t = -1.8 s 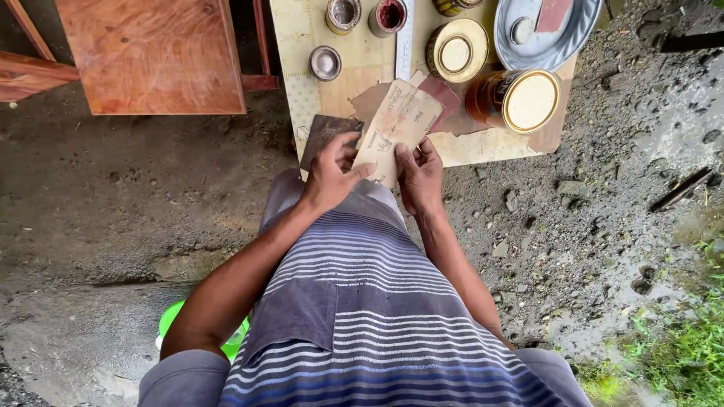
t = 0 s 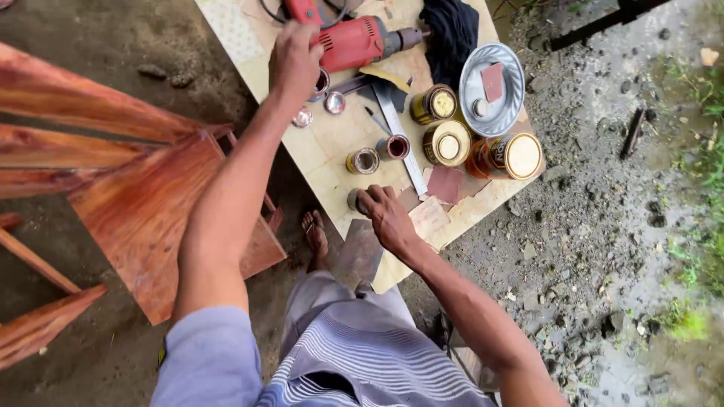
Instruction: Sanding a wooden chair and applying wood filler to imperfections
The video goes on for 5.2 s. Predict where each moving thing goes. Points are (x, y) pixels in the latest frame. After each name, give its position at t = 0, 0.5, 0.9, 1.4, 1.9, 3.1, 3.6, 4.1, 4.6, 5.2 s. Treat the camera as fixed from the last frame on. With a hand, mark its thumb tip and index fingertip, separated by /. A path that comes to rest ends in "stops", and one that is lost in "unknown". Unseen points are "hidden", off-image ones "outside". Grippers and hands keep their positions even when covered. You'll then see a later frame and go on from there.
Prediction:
wooden mixing stick: hidden hidden hidden (323, 203) hidden (358, 297) (371, 295) (383, 298) (384, 296) (388, 291)
small can of white filler: (359, 200) (355, 199) (355, 199) (354, 207) hidden (383, 264) (394, 269) (403, 271) (408, 270) (419, 261)
small round silver lid: (364, 200) (368, 211) (389, 192) stops
right hand: (381, 210)/(361, 200) (367, 221)/(372, 205) (383, 206)/(396, 187) (344, 219)/(352, 190) (370, 237)/(367, 214) (374, 266)/(380, 243) (387, 270)/(392, 249) (395, 275)/(399, 254) (394, 276)/(403, 250) (403, 267)/(415, 242)

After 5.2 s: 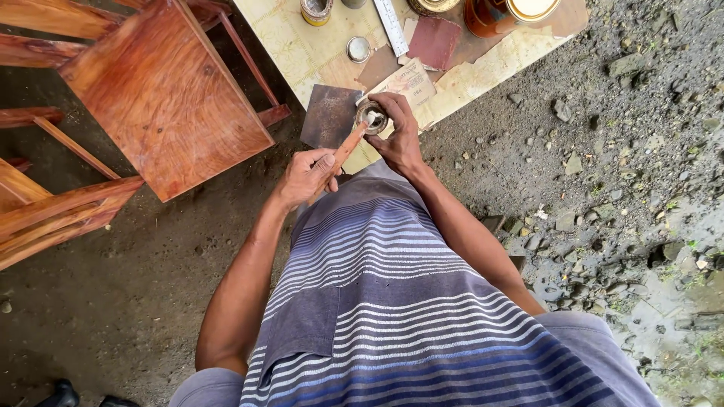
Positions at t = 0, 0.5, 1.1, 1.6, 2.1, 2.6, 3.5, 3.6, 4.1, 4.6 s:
beige printed sandpaper sheet: (408, 86) (408, 86) (408, 86) (408, 86) (408, 86) (408, 86) (395, 102) (394, 99) (392, 94) (387, 106)
wooden mixing stick: (340, 156) (347, 155) (351, 151) (343, 149) (324, 136) (297, 123) (303, 120) (319, 127) (361, 133) (365, 138)
small can of white filler: (371, 118) (375, 111) (380, 105) (371, 99) (333, 79) (303, 61) (294, 54) stops
left hand: (334, 156)/(343, 154) (344, 151)/(353, 151) (352, 141)/(361, 140) (344, 134)/(354, 136) (322, 120)/(334, 122) (289, 103)/(310, 101) (300, 99)/(309, 97) (322, 111)/(323, 107) (361, 146)/(362, 127) (358, 147)/(362, 148)
right hand: (359, 130)/(369, 95) (364, 124)/(380, 90) (371, 112)/(384, 83) (359, 109)/(375, 77) (341, 99)/(338, 60) (301, 70)/(307, 43) (382, 129)/(393, 109) (380, 128)/(392, 108) (381, 130)/(397, 106) (384, 131)/(399, 110)

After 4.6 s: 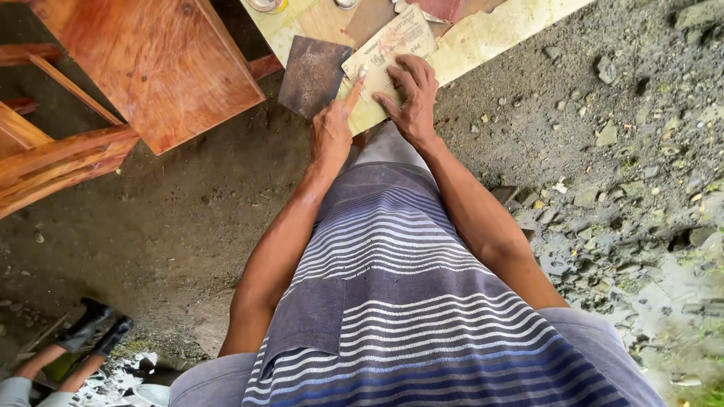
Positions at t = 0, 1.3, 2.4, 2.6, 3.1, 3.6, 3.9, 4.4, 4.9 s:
wooden mixing stick: (352, 97) (355, 111) (276, 27) (315, 15) (307, 50) (299, 81) (297, 93) (291, 93) (325, 104)
small can of dark red tint: hidden hidden outside (326, 7) (338, 40) (343, 33) (342, 32) outside hidden
left hand: (343, 107)/(348, 108) (348, 116)/(358, 105) (256, 69)/(269, 16) (322, 40)/(305, 40) (308, 63)/(317, 76) (294, 110)/(302, 112) (284, 124)/(287, 100) (280, 121)/(283, 103) (315, 124)/(321, 106)
right hand: (371, 91)/(389, 66) (372, 93)/(389, 72) outside (319, 16)/outside (337, 57)/(333, 21) (342, 52)/(342, 5) (335, 50)/(343, 2) outside outside

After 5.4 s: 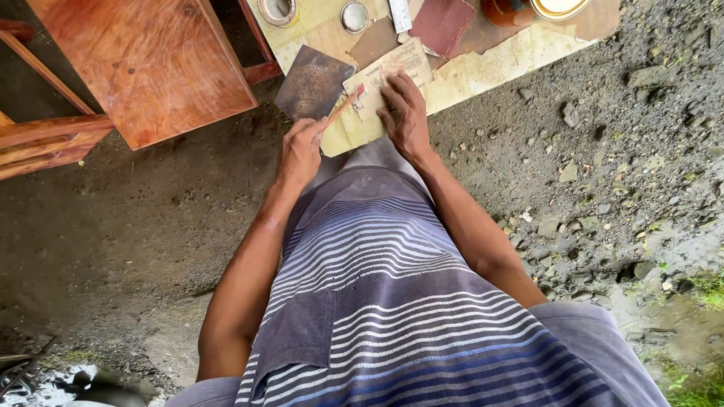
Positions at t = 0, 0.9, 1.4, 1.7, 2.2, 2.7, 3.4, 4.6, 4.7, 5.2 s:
beige printed sandpaper sheet: (386, 78) (386, 63) (386, 63) (386, 63) (386, 63) (386, 63) (386, 63) (402, 49) (395, 73) (362, 108)
wooden mixing stick: (335, 114) (306, 95) (289, 100) (289, 88) (331, 36) (316, 80) (312, 90) (313, 166) (308, 169) (322, 165)
small can of dark red tint: hidden outside outside outside (337, 25) (340, 33) (350, 34) hidden hidden hidden
left hand: (317, 135)/(327, 118) (285, 119)/(293, 101) (276, 127)/(282, 115) (275, 115)/(278, 94) (332, 57)/(331, 50) (305, 102)/(310, 119) (295, 117)/(302, 105) (305, 187)/(308, 177) (302, 191)/(305, 181) (312, 183)/(318, 166)
right hand: (376, 107)/(383, 88) outside outside outside (342, 40)/(344, 6) (342, 50)/(351, 15) (350, 52)/(361, 15) (406, 73)/(412, 70) (402, 97)/(408, 95) (355, 148)/(366, 119)

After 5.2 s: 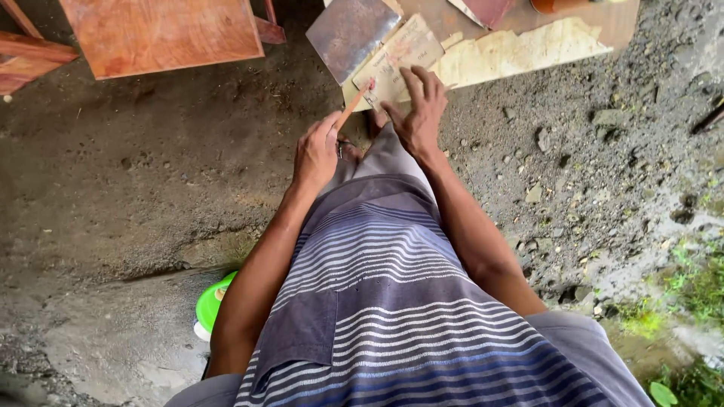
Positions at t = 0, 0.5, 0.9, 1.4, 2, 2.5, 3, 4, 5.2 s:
wooden mixing stick: (346, 113) (355, 105) (347, 103) (358, 110) (363, 106) (369, 108) (361, 104) (371, 120) (358, 121)
left hand: (332, 132)/(341, 114) (330, 145)/(347, 112) (318, 135)/(345, 108) (335, 129)/(375, 94) (333, 117)/(384, 87) (331, 100)/(382, 72) (348, 122)/(377, 91) (352, 135)/(382, 93) (344, 132)/(356, 112)
right hand: (384, 101)/(403, 70) (380, 103)/(391, 76) (380, 103)/(391, 75) (379, 104)/(389, 74) (379, 102)/(389, 73) (382, 103)/(391, 76) (381, 102)/(390, 72) (376, 104)/(390, 73) (373, 108)/(387, 77)

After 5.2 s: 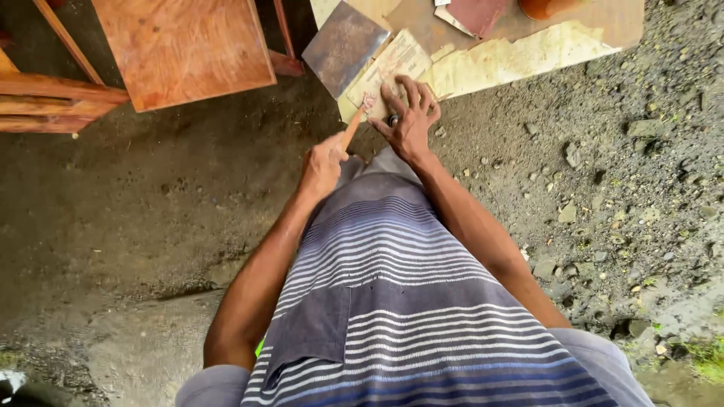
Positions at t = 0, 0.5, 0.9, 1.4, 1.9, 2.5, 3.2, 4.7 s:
wooden mixing stick: (351, 129) (338, 115) (334, 125) (323, 122) (320, 126) (319, 120) (318, 113) (279, 194)
left hand: (337, 139)/(350, 121) (316, 131)/(342, 112) (310, 137)/(331, 110) (315, 134)/(308, 99) (311, 141)/(330, 113) (340, 133)/(325, 108) (313, 128)/(317, 122) (298, 209)/(272, 200)
right hand: (366, 117)/(380, 87) (367, 118)/(381, 88) (406, 98)/(397, 79) (370, 109)/(381, 83) (366, 115)/(382, 90) (377, 133)/(398, 87) (366, 120)/(372, 83) outside

